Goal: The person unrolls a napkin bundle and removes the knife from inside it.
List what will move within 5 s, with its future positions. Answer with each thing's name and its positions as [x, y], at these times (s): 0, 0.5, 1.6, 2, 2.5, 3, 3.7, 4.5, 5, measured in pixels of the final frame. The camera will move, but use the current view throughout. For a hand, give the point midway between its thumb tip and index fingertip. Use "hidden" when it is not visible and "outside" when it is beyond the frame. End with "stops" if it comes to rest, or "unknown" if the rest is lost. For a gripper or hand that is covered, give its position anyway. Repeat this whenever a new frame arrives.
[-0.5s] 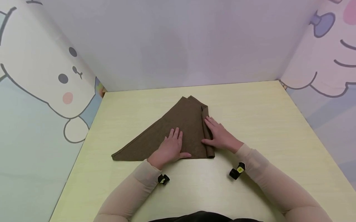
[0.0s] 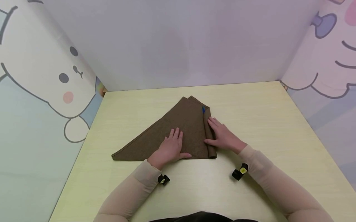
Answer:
iridescent table knife: [204, 110] [205, 111] [207, 111] [207, 111] [208, 112] [208, 112] [209, 113] [213, 114] [214, 115]

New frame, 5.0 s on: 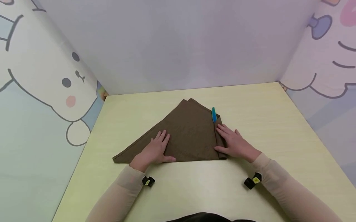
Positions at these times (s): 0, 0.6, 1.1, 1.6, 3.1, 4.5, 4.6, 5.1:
right hand: [217, 139] [219, 139] [219, 139] [211, 137] [215, 139] [223, 138] stops

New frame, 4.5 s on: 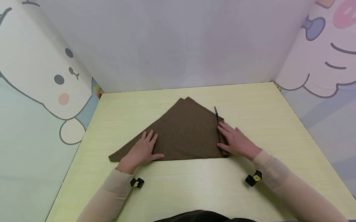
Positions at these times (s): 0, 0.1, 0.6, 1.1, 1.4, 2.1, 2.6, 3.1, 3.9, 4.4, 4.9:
right hand: [220, 137] [220, 136] [221, 136] [223, 137] [223, 137] [219, 137] [216, 137] [205, 138] unknown

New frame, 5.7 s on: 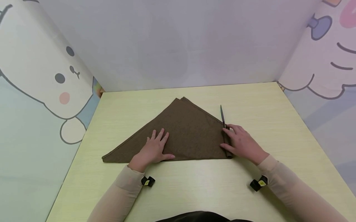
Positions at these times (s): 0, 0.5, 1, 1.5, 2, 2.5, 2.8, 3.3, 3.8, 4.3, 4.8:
iridescent table knife: [223, 118] [225, 120] [225, 121] [225, 122] [225, 123] [225, 123] [225, 123] [227, 123] stops
right hand: [224, 138] [227, 138] [230, 139] [233, 140] [230, 141] [227, 146] [228, 146] stops

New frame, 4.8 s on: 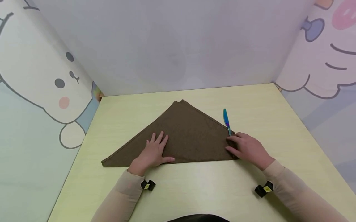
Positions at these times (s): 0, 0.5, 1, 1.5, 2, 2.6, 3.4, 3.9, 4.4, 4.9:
iridescent table knife: [228, 125] [228, 125] [230, 126] [230, 126] [232, 126] [233, 126] [234, 126] [235, 127] stops
right hand: [229, 145] [233, 145] [236, 144] [237, 144] [241, 144] [239, 146] [243, 146] [246, 146] [250, 145] [251, 145]

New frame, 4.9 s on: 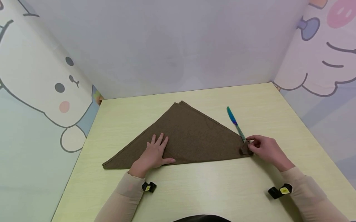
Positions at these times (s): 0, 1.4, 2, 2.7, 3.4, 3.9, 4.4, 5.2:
right hand: [251, 144] [257, 147] [263, 148] [261, 144] [247, 136] [245, 136] [243, 135] [246, 134]

